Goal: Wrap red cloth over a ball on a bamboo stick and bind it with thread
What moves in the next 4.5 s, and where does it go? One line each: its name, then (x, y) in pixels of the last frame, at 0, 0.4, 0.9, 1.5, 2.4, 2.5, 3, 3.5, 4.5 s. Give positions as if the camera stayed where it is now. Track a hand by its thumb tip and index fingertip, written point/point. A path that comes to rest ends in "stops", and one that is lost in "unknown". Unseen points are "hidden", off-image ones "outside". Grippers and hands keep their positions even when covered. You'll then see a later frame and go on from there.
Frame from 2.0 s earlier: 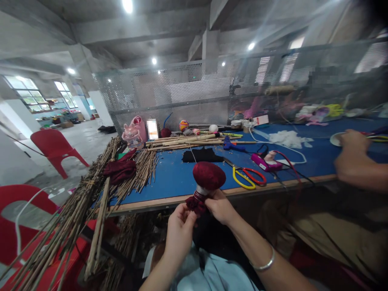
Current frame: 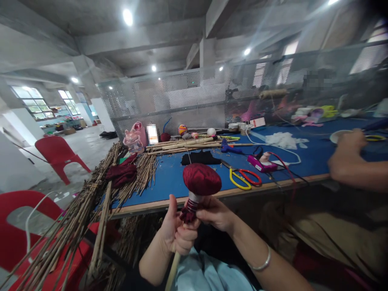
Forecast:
bamboo stick with red cloth-wrapped ball: (194, 199) (195, 191) (195, 191) (195, 189) (190, 188) (192, 188) (192, 186) (195, 184) (189, 188)
thin pale thread: (189, 158) (182, 198) (181, 197) (183, 197) (192, 192) (195, 193) (195, 193) (196, 193) (193, 196)
left hand: (173, 194)/(190, 225) (179, 198)/(177, 197) (175, 195)/(174, 193) (175, 200)/(176, 194) (183, 198)/(186, 216) (187, 201)/(186, 219) (191, 207)/(192, 205) (188, 203)/(191, 210) (186, 206)/(183, 201)
right hand: (197, 213)/(188, 208) (194, 203)/(190, 200) (195, 202)/(192, 203) (193, 200)/(190, 198) (194, 196)/(196, 199) (193, 196)/(192, 194) (194, 197)/(190, 201) (194, 197)/(188, 197) (195, 198)/(198, 203)

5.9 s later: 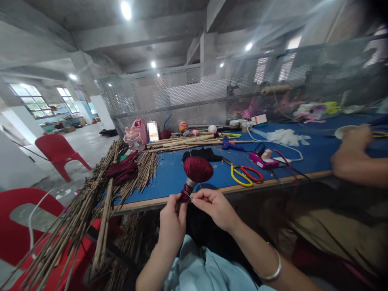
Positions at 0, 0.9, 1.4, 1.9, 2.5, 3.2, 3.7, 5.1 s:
bamboo stick with red cloth-wrapped ball: (190, 184) (192, 182) (191, 179) (189, 162) (187, 156) (192, 161) (189, 165) (184, 163)
thin pale thread: (195, 192) (198, 190) (197, 187) (192, 170) (198, 175) (194, 171) (189, 170) (191, 168)
left hand: (186, 202)/(185, 199) (186, 199)/(186, 196) (187, 196)/(187, 194) (185, 176)/(186, 181) (187, 168)/(185, 166) (188, 176)/(189, 180) (188, 175)/(185, 170) (184, 172)/(184, 175)
right hand: (192, 200)/(195, 205) (193, 201)/(195, 207) (196, 195)/(199, 201) (191, 173)/(186, 173) (187, 165)/(188, 167) (193, 172)/(188, 168) (186, 171)/(185, 172) (188, 172)/(194, 179)

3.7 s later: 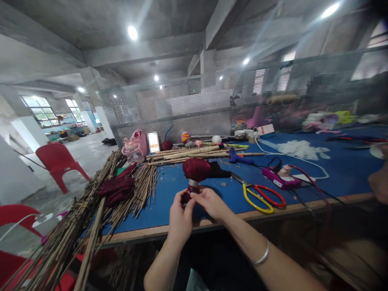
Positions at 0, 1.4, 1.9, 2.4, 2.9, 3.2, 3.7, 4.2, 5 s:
thin pale thread: (194, 192) (196, 188) (197, 194) (198, 190) (197, 192) (196, 193) (197, 195) (199, 183) (198, 190)
left hand: (193, 197)/(189, 190) (188, 194)/(187, 196) (190, 194)/(192, 198) (195, 194)/(190, 197) (193, 196)/(188, 198) (189, 192)/(193, 201) (192, 195)/(188, 199) (183, 193)/(183, 197) (185, 191)/(185, 199)
right hand: (190, 193)/(189, 193) (192, 193)/(200, 201) (196, 196)/(193, 194) (197, 191)/(198, 193) (196, 193)/(199, 194) (193, 194)/(194, 194) (194, 197)/(195, 198) (188, 194)/(190, 194) (194, 196)/(196, 198)

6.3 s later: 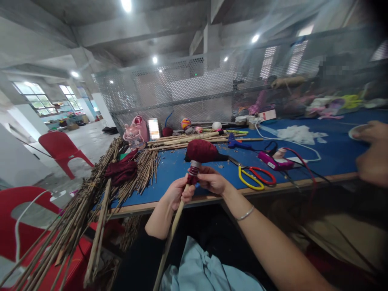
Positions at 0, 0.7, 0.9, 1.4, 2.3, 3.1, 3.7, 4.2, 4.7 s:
bamboo stick with red cloth-wrapped ball: (195, 165) (192, 165) (192, 165) (196, 167) (188, 164) (195, 167) (190, 170) (197, 172) (189, 173)
thin pale thread: (198, 174) (196, 173) (196, 173) (195, 174) (200, 165) (197, 175) (196, 179) (198, 181) (193, 181)
left hand: (190, 173)/(195, 180) (191, 173)/(187, 177) (191, 173)/(187, 177) (195, 176)/(193, 178) (186, 173)/(185, 177) (191, 176)/(197, 187) (191, 182)/(187, 185) (191, 181)/(195, 191) (188, 181)/(188, 187)
right hand: (197, 176)/(190, 172) (195, 174)/(200, 176) (195, 174)/(200, 176) (194, 175)/(194, 175) (194, 174)/(195, 178) (197, 176)/(193, 175) (195, 181)/(197, 182) (197, 181)/(192, 178) (192, 182)/(190, 180)

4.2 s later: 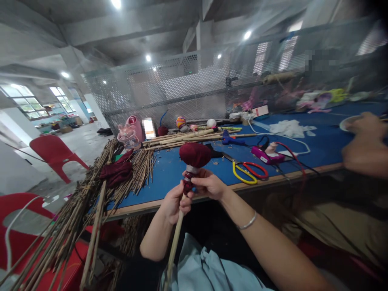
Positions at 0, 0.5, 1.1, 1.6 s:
left hand: (185, 179)/(190, 188) (182, 179)/(182, 184) (181, 181)/(185, 188) (179, 181)/(182, 180)
right hand: (191, 179)/(187, 175) (186, 180)/(185, 178) (188, 181)/(191, 183) (188, 179)/(188, 183)

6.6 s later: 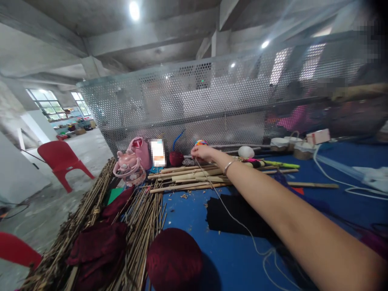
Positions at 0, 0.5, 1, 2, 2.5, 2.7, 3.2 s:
thin pale thread: (242, 225) (268, 212) outside outside outside outside outside
right hand: (190, 153)/(191, 157) (217, 54)/(221, 58) (221, 259)/(217, 236) outside outside outside outside

